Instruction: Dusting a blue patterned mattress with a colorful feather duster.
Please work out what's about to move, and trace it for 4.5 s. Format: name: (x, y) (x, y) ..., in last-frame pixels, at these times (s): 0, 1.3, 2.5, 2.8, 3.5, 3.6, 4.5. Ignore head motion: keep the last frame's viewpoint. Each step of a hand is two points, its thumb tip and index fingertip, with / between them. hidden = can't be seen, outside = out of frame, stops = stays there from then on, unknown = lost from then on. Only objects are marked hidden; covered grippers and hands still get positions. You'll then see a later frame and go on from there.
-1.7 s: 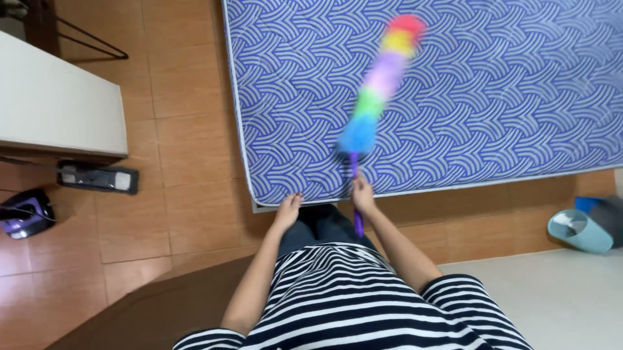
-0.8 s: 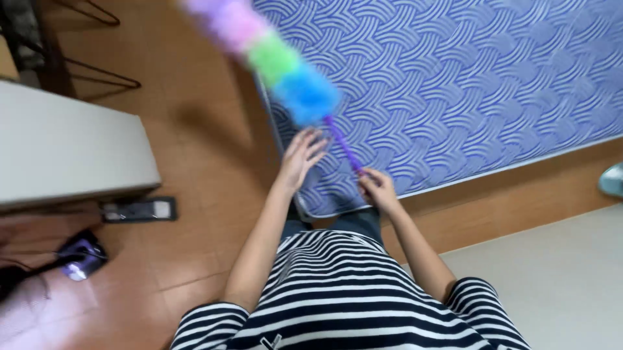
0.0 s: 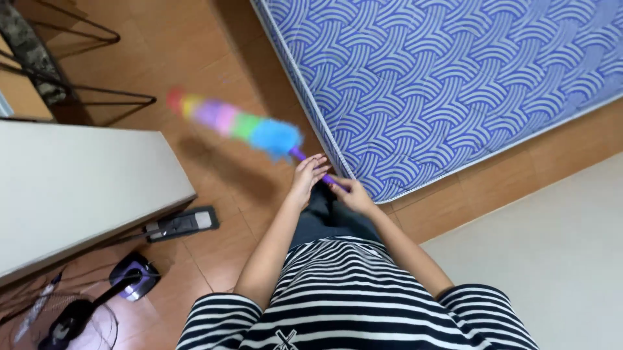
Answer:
rainbow feather duster with purple handle: (255, 132) outside outside outside outside outside outside
left hand: (314, 162)/(321, 158) (251, 74)/(262, 82) outside outside outside outside outside
right hand: (332, 187)/(329, 180) (305, 95)/(299, 92) outside outside outside outside outside

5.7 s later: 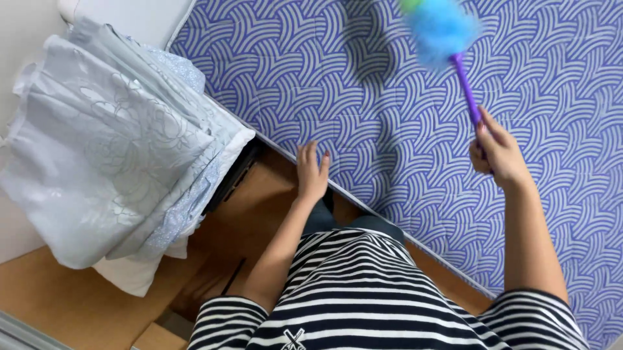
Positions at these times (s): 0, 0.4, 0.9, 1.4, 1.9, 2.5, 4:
rainbow feather duster with purple handle: (436, 21) outside (351, 52) (271, 62) (440, 49) (317, 164) (453, 182)
left hand: (327, 156)/(315, 141) (314, 169)/(304, 154) (315, 174)/(307, 161) (278, 181)/(274, 170) (302, 148)/(304, 138) (355, 194)/(352, 179) (398, 211)/(395, 209)
right hand: (480, 127)/(473, 109) (396, 62)/(396, 53) (443, 135)/(434, 117) (327, 144)/(324, 129) (440, 163)/(439, 150) (380, 243)/(378, 224) (443, 275)/(444, 265)

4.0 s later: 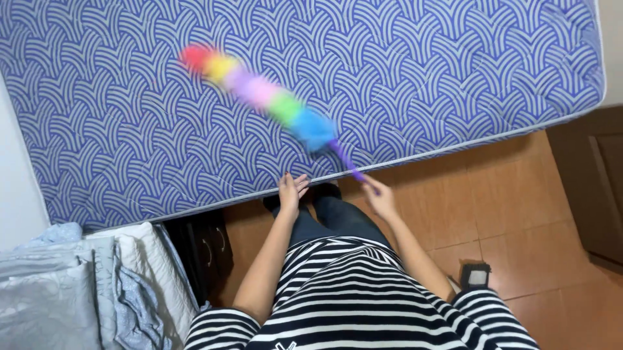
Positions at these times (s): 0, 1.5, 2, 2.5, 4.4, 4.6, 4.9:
rainbow feather duster with purple handle: (292, 115) outside (3, 212) outside hidden hidden outside
left hand: (288, 174)/(293, 172) (78, 247)/(97, 227) (62, 238)/(84, 217) (56, 241)/(79, 221) (67, 249)/(75, 236) (71, 245)/(80, 233) (43, 252)/(66, 228)
right hand: (364, 185)/(361, 176) (111, 191)/(109, 184) (88, 151)/(83, 145) (50, 109)/(56, 111) unknown

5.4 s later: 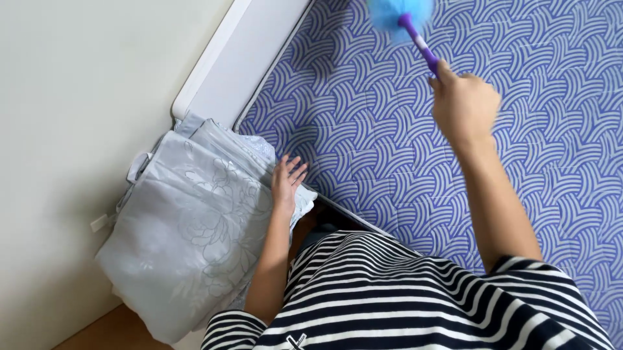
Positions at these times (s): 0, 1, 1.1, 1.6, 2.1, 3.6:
rainbow feather duster with purple handle: (402, 16) (411, 28) (412, 29) (270, 23) (255, 32) (329, 240)
left hand: (282, 163)/(288, 156) (293, 168)/(294, 161) (293, 167)/(295, 160) (280, 185)/(287, 182) (285, 183)/(289, 174) (345, 259)/(354, 240)

